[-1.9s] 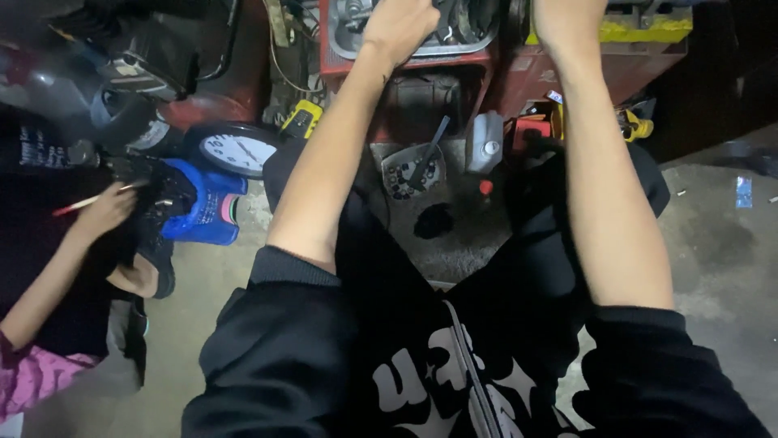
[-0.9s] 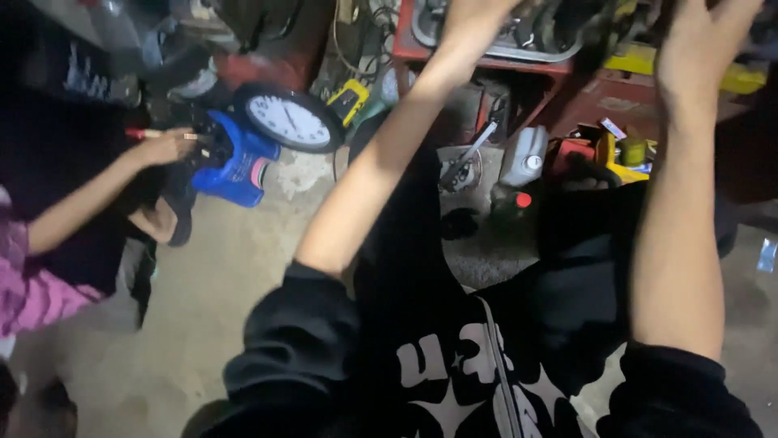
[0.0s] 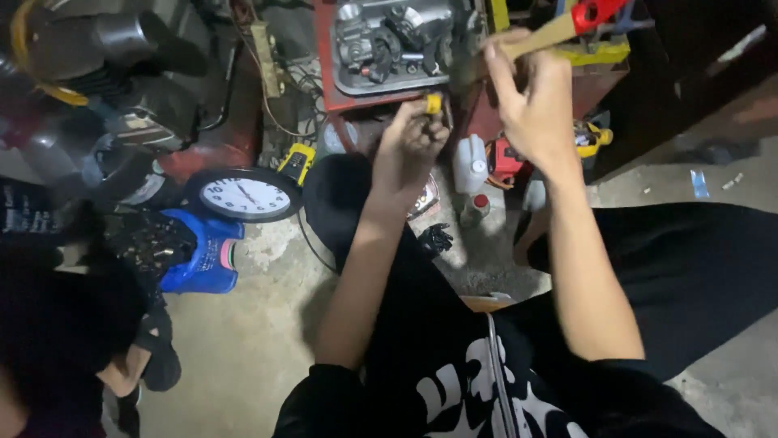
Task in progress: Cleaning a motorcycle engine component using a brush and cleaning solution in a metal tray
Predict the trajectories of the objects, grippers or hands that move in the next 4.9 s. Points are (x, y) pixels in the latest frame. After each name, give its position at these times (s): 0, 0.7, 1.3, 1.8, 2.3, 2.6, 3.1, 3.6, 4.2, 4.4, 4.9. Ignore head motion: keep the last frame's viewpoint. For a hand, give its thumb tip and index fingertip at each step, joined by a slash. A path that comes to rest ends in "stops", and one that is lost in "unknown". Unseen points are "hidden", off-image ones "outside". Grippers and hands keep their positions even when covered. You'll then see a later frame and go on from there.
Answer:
wooden paintbrush with red tip: (545, 36) (550, 54) outside outside (547, 54) (556, 56) (593, 44) (569, 43) (517, 35) (528, 27) (517, 34)
small yellow roller weight: (434, 105) (437, 116) (448, 71) (436, 88) (424, 104) (431, 112) (447, 116) (438, 107) (428, 98) (425, 95) (428, 90)
left hand: (428, 108)/(430, 111) (429, 112)/(428, 115) (431, 64)/(437, 70) (437, 50)/(443, 60) (408, 97)/(421, 103) (434, 105)/(431, 110) (440, 114)/(445, 115) (435, 102)/(432, 111) (418, 92)/(424, 93) (419, 88)/(424, 87) (419, 87)/(425, 86)
right hand: (485, 59)/(473, 62) (496, 60)/(482, 56) (527, 5)/(503, 11) (525, 4)/(496, 8) (498, 49)/(476, 55) (503, 64)/(483, 61) (536, 58)/(524, 65) (514, 43)/(506, 63) (476, 39)/(471, 74) (485, 29)/(474, 42) (475, 43)/(472, 65)

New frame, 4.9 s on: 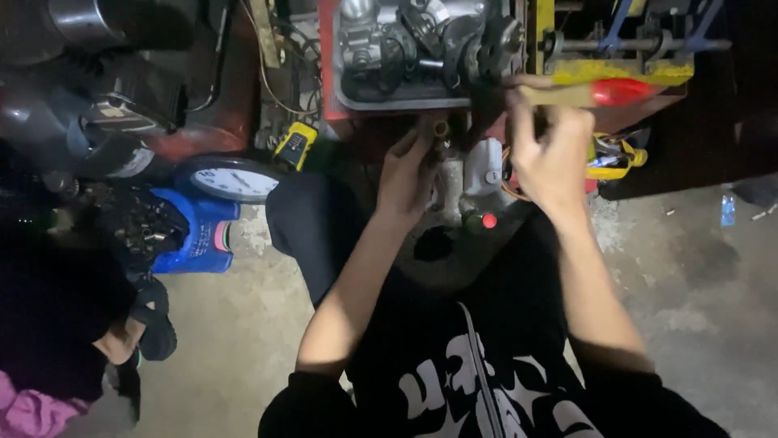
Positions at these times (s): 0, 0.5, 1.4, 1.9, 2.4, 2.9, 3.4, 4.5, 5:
wooden paintbrush with red tip: (562, 96) (532, 97) (590, 106) (596, 136) (617, 145) (621, 148) (613, 152) (586, 110) (576, 118)
left hand: (431, 126)/(438, 120) (428, 131)/(435, 122) (439, 133)/(439, 122) (422, 181)/(422, 182) (449, 177)/(441, 178) (431, 47)/(442, 81) (447, 63)/(450, 65) (442, 143)/(449, 136) (436, 138)/(451, 140)
right hand: (505, 98)/(497, 121) (487, 104)/(486, 123) (547, 102)/(525, 110) (559, 135)/(536, 133) (574, 140)/(551, 141) (569, 144)/(548, 143) (557, 149)/(537, 147) (525, 117)/(511, 120) (516, 130)/(499, 125)

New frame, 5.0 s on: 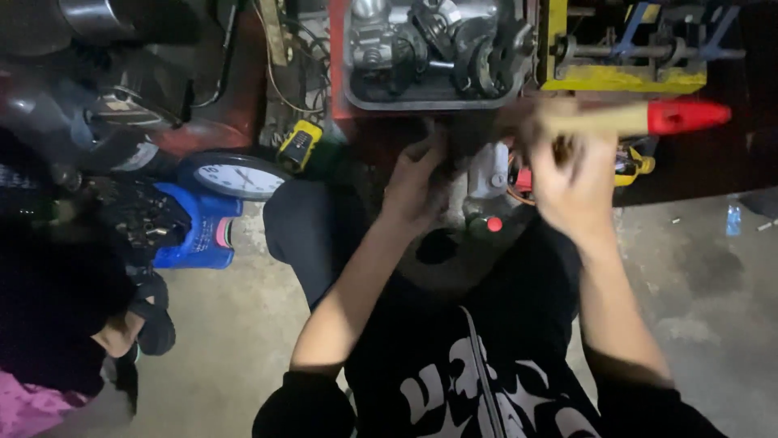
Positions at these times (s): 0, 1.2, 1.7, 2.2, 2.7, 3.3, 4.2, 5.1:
wooden paintbrush with red tip: (593, 119) (611, 123) (586, 124) (582, 124) (561, 145) (594, 170) (644, 165) (528, 296)
left hand: (445, 136)/(461, 139) (444, 136)/(452, 143) (447, 141)/(452, 137) (446, 127)/(450, 124) (438, 131)/(449, 132) (449, 137)/(452, 129) (456, 170)/(455, 162) (432, 171)/(425, 181)
right hand: (530, 129)/(513, 125) (533, 113)/(516, 100) (529, 120)/(510, 141) (526, 105)/(521, 146) (519, 152)/(504, 152) (547, 168)/(519, 185) (589, 162)/(547, 147) (476, 322)/(458, 267)

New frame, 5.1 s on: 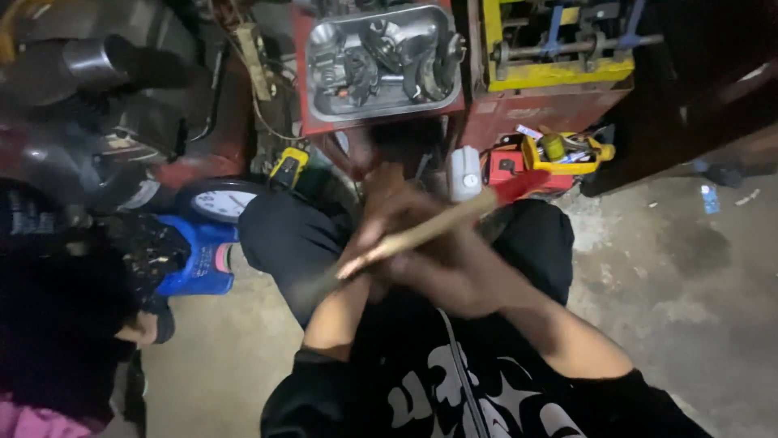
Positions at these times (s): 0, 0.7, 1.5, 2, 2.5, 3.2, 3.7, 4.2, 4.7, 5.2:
wooden paintbrush with red tip: (419, 234) (571, 146) (572, 140) (545, 144) (543, 145) (499, 125) (498, 115) (478, 120) (493, 100) (467, 101)
small dark roller weight: hidden hidden hidden hidden hidden hidden (398, 154) (389, 149) (390, 139) (393, 141)
left hand: (399, 179)/(394, 189) (352, 102)/(344, 109) (331, 121)/(332, 114) (341, 113)/(343, 105) (320, 96)/(335, 102) (382, 139)/(388, 124) (395, 157)/(408, 151) (384, 146)/(392, 148) (384, 152)/(389, 140) (384, 151)/(387, 138)
right hand: (380, 261)/(359, 217) (533, 146)/(515, 143) (534, 145)/(526, 143) (509, 151)/(504, 147) (507, 149)/(501, 146) (466, 121)/(462, 116) (456, 117)/(441, 116) (449, 120)/(441, 131) (463, 108)/(451, 115) (417, 127)/(404, 139)

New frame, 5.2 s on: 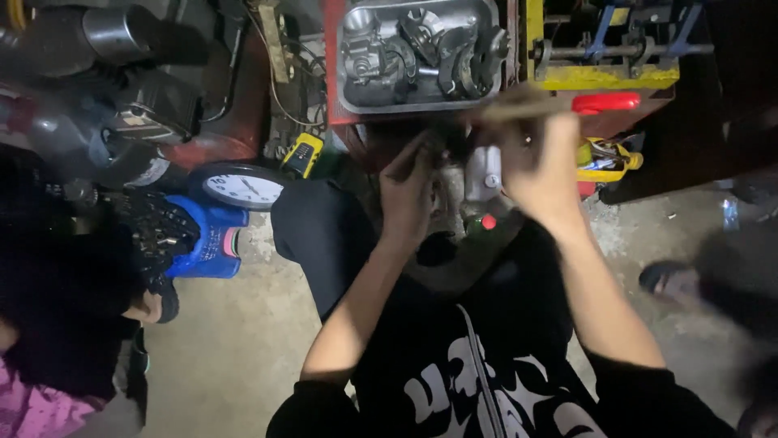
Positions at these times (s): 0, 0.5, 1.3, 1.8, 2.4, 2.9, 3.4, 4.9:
wooden paintbrush with red tip: (541, 109) (571, 122) (562, 116) (564, 117) (548, 121) (543, 128) (546, 119) (533, 132)
left hand: (426, 150)/(428, 135) (436, 153)/(433, 136) (424, 158)/(419, 140) (423, 160)/(419, 139) (434, 152)/(430, 139) (427, 152)/(436, 143) (434, 149)/(440, 145) (433, 147)/(428, 140)
right hand: (479, 132)/(464, 144) (527, 123)/(517, 121) (525, 115)/(515, 121) (516, 113)/(509, 124) (497, 124)/(499, 150) (497, 150)/(484, 152) (492, 145)/(473, 151) (515, 122)/(503, 124)

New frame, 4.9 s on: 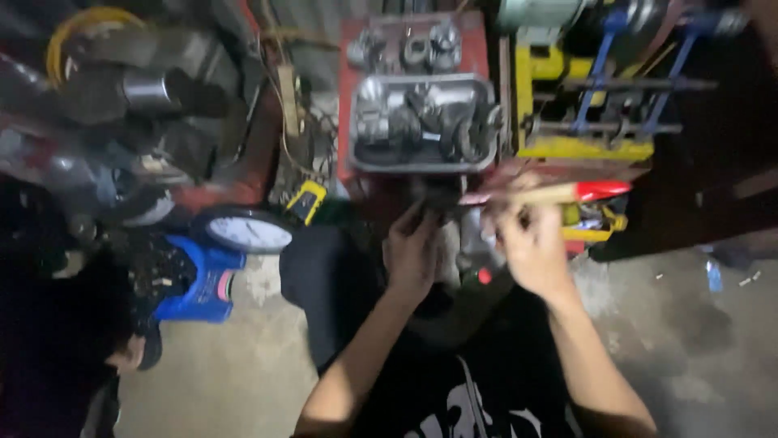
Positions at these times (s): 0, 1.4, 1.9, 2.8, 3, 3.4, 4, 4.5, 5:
wooden paintbrush with red tip: (529, 196) (583, 195) (559, 214) (557, 220) (548, 224) (536, 221) (541, 210) (551, 216) (558, 230)
small dark roller weight: (432, 204) (412, 201) hidden hidden hidden hidden hidden hidden hidden
left hand: (437, 203)/(431, 196) (427, 189)/(415, 188) (403, 250)/(410, 258) (418, 168)/(408, 150) (439, 153)/(441, 150) (416, 143)/(425, 146) (416, 140)/(422, 141) (419, 123)/(421, 141) (421, 131)/(421, 145)
right hand: (513, 187)/(502, 188) (556, 189)/(550, 189) (531, 211)/(526, 205) (530, 216)/(527, 205) (520, 220)/(517, 208) (509, 217)/(508, 206) (514, 209)/(513, 196) (524, 213)/(522, 201) (528, 227)/(526, 215)

